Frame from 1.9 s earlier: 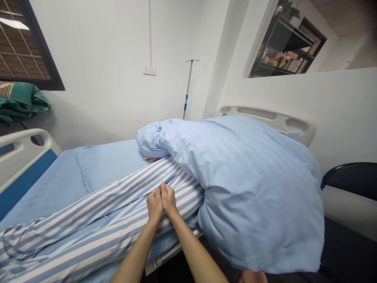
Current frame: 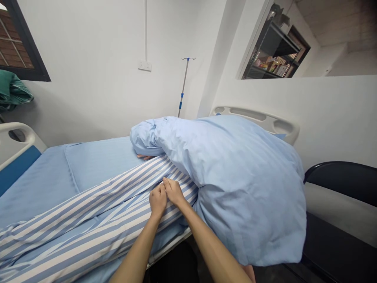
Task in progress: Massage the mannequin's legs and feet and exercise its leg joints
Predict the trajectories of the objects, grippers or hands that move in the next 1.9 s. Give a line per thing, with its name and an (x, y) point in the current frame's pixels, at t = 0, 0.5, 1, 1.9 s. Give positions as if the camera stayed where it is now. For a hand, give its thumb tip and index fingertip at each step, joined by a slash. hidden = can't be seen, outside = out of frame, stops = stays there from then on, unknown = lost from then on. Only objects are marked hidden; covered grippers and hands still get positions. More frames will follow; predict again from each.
left hand: (163, 184)/(167, 193) (170, 175)/(170, 185) (170, 178)/(174, 186) (175, 176)/(180, 186)
right hand: (164, 179)/(165, 189) (174, 177)/(171, 187) (173, 176)/(171, 185) (178, 175)/(177, 184)

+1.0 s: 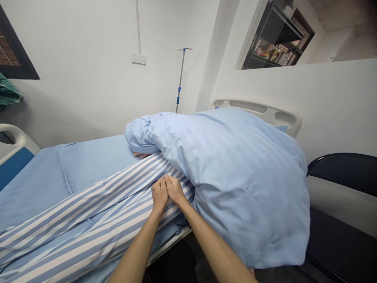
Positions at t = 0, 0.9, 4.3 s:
left hand: (163, 178)/(168, 186) (168, 176)/(174, 185) outside
right hand: (166, 175)/(164, 185) (172, 174)/(171, 184) (172, 171)/(174, 181)

